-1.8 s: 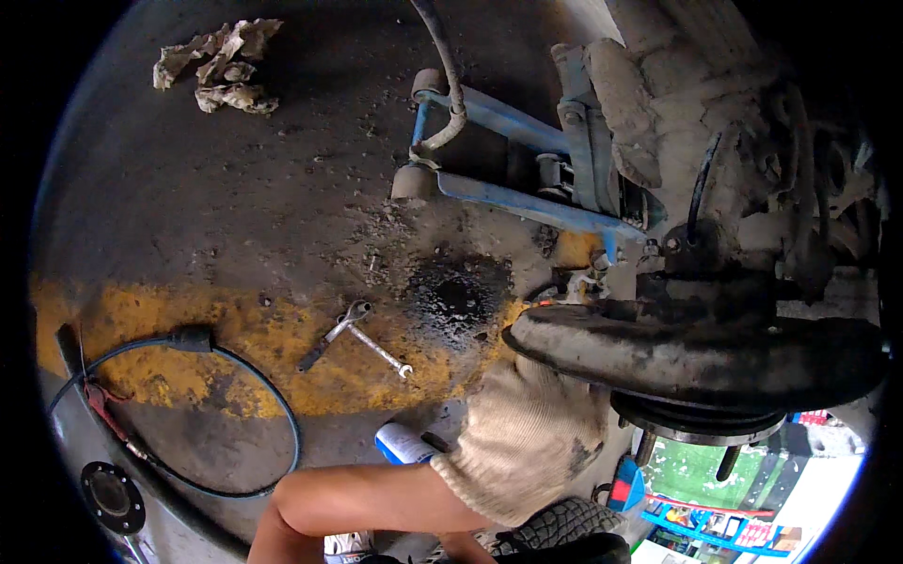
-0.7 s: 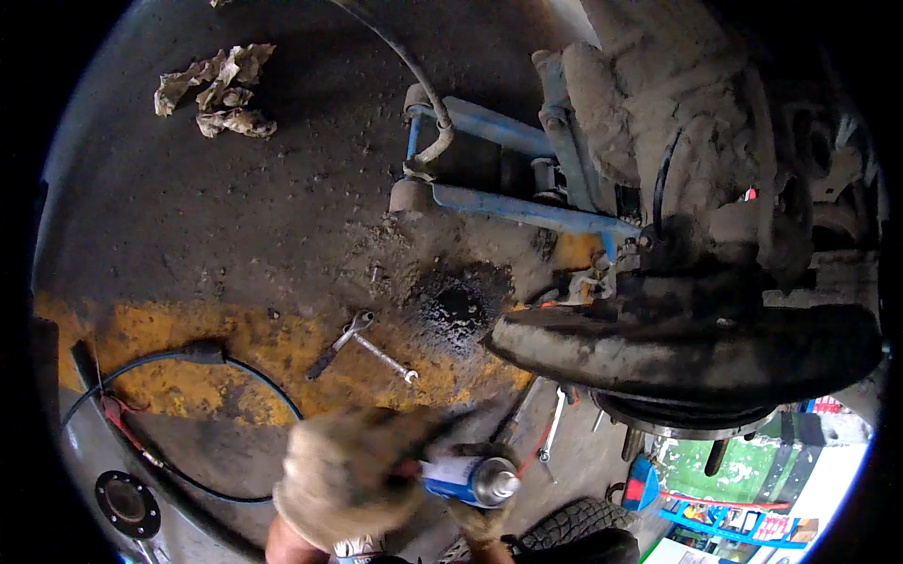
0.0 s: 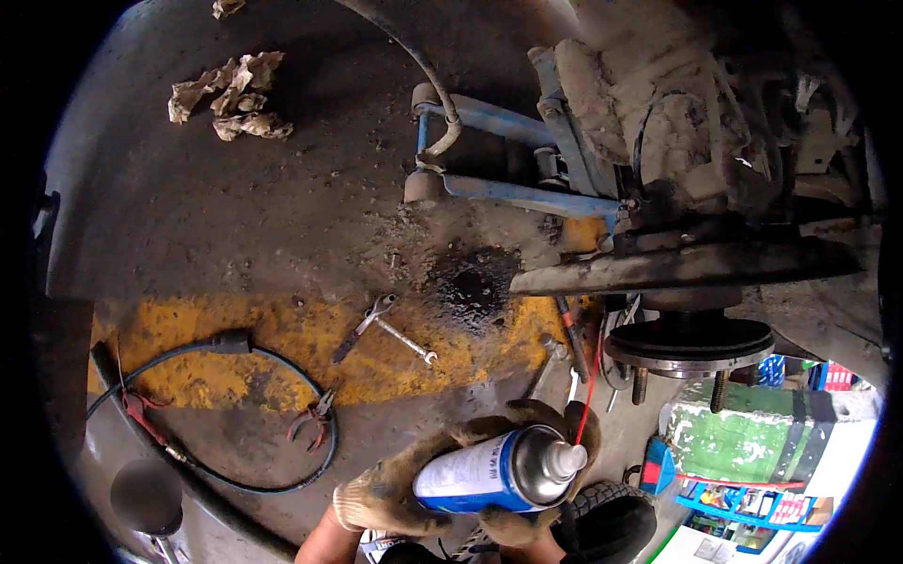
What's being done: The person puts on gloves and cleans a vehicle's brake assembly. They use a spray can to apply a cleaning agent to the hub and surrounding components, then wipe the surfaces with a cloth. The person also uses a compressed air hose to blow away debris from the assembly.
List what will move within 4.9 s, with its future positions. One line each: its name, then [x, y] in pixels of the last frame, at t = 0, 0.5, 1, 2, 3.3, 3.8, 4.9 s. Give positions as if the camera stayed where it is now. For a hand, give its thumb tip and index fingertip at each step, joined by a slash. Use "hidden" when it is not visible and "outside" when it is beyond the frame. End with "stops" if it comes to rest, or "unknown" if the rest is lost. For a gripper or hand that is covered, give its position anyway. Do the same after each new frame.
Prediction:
blue and white aerosol spray can: [494, 474] [493, 438] [501, 429] [487, 452] [480, 445] [531, 457] [507, 446]
red air blow gun with blue hose: [141, 413] [141, 413] [141, 413] [141, 413] [141, 413] [141, 413] [128, 385]
left hand: [459, 533]/[470, 441] [463, 497]/[468, 414] [469, 485]/[471, 401] [468, 498]/[467, 418] [445, 462]/[466, 394] [551, 383]/[561, 367] [153, 386]/[135, 389]
right hand: [449, 520]/[527, 471] [454, 453]/[572, 400] [471, 434]/[592, 391] [456, 459]/[552, 423] [454, 451]/[537, 418] [528, 453]/[577, 421] [515, 495]/[528, 476]

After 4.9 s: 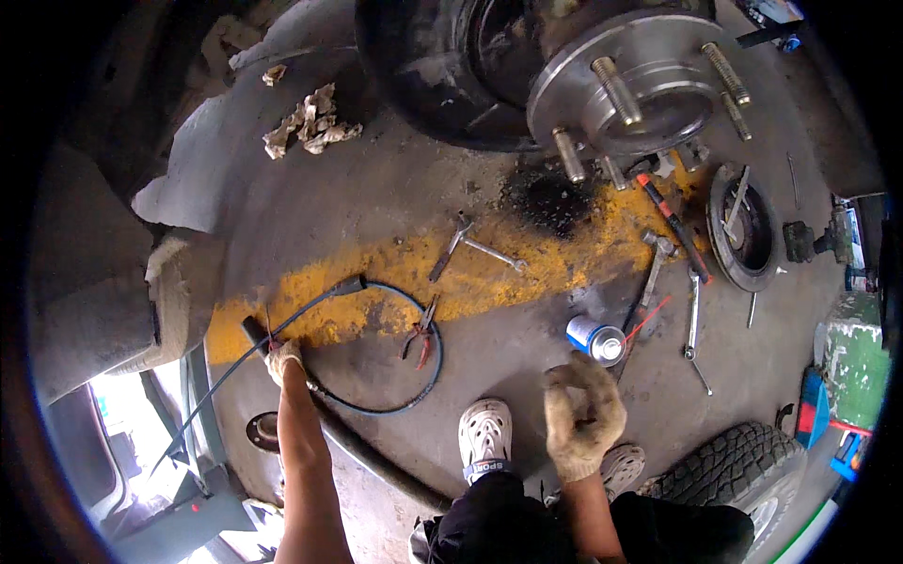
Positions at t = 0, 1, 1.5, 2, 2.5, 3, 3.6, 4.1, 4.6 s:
red air blow gun with blue hose: [274, 347] [326, 315] [372, 304] [416, 252] [497, 199] [530, 189] [576, 177] [578, 183] [577, 191]
left hand: [295, 343]/[281, 350] [367, 308]/[352, 296] [393, 292]/[387, 288] [433, 266]/[443, 262] [491, 214]/[506, 210] [521, 182]/[539, 178] [588, 170]/[598, 162] [587, 172]/[597, 161] [593, 182]/[602, 175]
right hand: [565, 386]/[581, 363] outside [720, 9]/outside outside unknown

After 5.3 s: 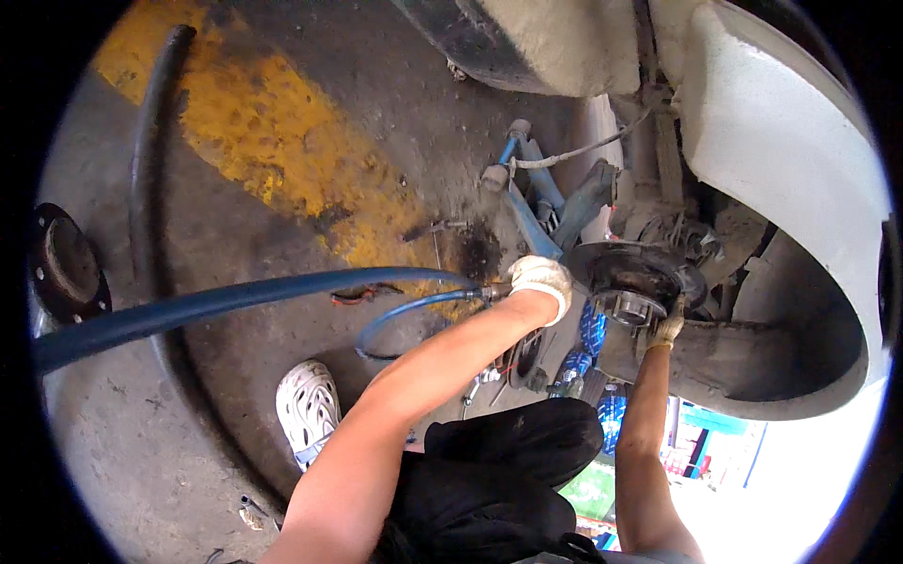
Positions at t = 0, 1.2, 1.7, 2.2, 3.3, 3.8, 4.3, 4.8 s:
red air blow gun with blue hose: [528, 286] [604, 309] [535, 296] [515, 309] [576, 396] [538, 432] [530, 441] [530, 441]
left hand: [563, 289]/[555, 287] [598, 315]/[588, 314] [556, 301]/[548, 299] [512, 315]/[498, 307] [703, 232]/[698, 234] [683, 248]/[683, 229] [685, 248]/[684, 235] [690, 262]/[688, 261]
right hand: [682, 294]/[672, 284] [681, 300]/[673, 287] [677, 296]/[668, 281] [666, 292]/[662, 280] [543, 362]/[521, 357] [506, 397]/[497, 387] [458, 387]/[487, 363] [462, 341]/[488, 329]

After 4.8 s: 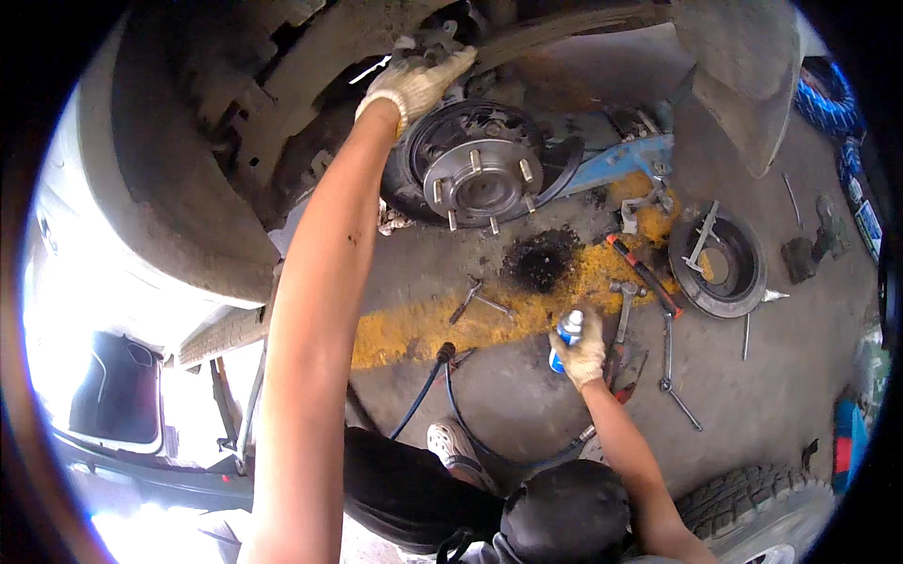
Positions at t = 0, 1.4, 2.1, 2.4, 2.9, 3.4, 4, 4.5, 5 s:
blue and white aerosol spray can: [566, 343] [553, 280] [576, 280] [528, 320] [481, 319] [557, 284] [517, 308] [469, 312] [444, 316]
left hand: [435, 74]/[465, 50] [445, 73]/[448, 61] [438, 75]/[440, 62] [439, 76]/[446, 61] [454, 76]/[444, 62] [451, 74]/[450, 57] [416, 83]/[443, 63] [444, 73]/[444, 58] [456, 68]/[441, 59]
right hand: [550, 341]/[575, 307] [545, 289]/[555, 246] [557, 278]/[572, 235] [515, 320]/[520, 281] [477, 326]/[476, 290] [545, 289]/[558, 248] [499, 303]/[515, 264] [467, 321]/[462, 280] [446, 324]/[436, 282]

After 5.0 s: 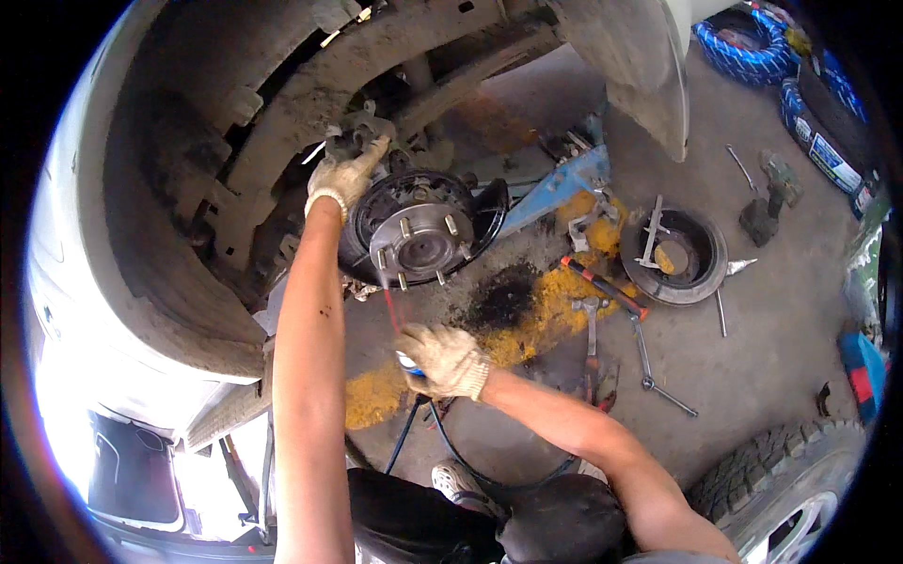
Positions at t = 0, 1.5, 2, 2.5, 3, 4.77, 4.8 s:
blue and white aerosol spray can: [412, 364] [739, 356] stops
red air blow gun with blue hose: [605, 403] [569, 421] [302, 369] [298, 377] [293, 367] [407, 329] [408, 329]
left hand: [379, 142]/[368, 135] [364, 186]/[359, 170] [365, 387]/[343, 363] [371, 377]/[372, 366] [352, 353]/[360, 348] [454, 321]/[456, 313] [455, 320]/[457, 312]
right hand: [415, 370]/[396, 335] [598, 396]/[603, 391] [316, 346]/[339, 346] [402, 203]/[435, 195] [401, 198]/[435, 185] stops

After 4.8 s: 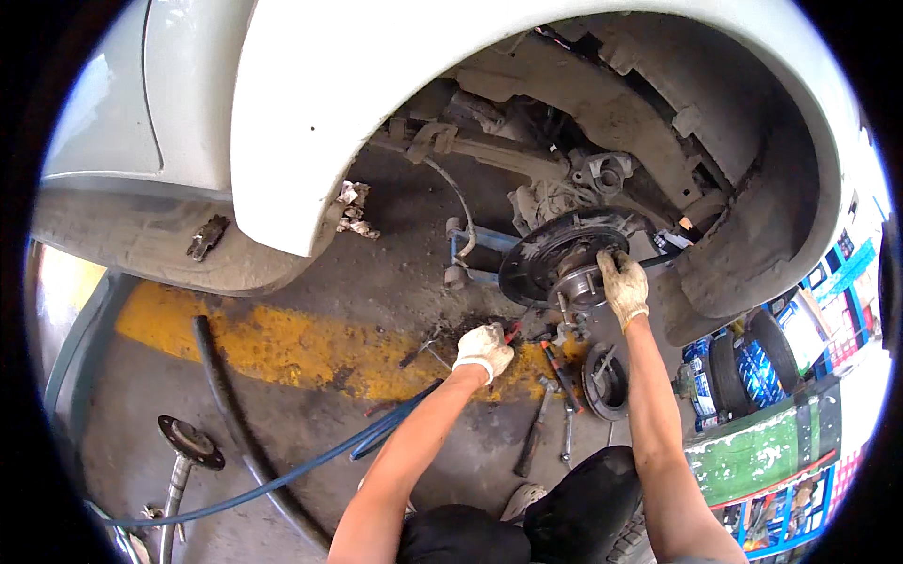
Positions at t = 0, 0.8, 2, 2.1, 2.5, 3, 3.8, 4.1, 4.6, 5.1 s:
red air blow gun with blue hose: [506, 337] [445, 316] [499, 351] [479, 344] hidden hidden [434, 363] [432, 372] [322, 334] [262, 403]
left hand: [503, 346]/[497, 338] [467, 336]/[455, 318] [507, 357]/[501, 339] [487, 358]/[482, 341] [480, 370]/[472, 352] [459, 382]/[454, 367] [439, 379]/[436, 365] [430, 386]/[431, 366] [307, 360]/[302, 335] [254, 421]/[244, 404]
right hand: [603, 252]/[608, 258] [583, 250]/[583, 253] [582, 255]/[585, 258] [580, 254]/[581, 257] [580, 252]/[578, 249] [575, 250]/[571, 238] [582, 257]/[575, 251] [580, 259]/[575, 250] [588, 248]/[579, 253] [608, 257]/[604, 251]

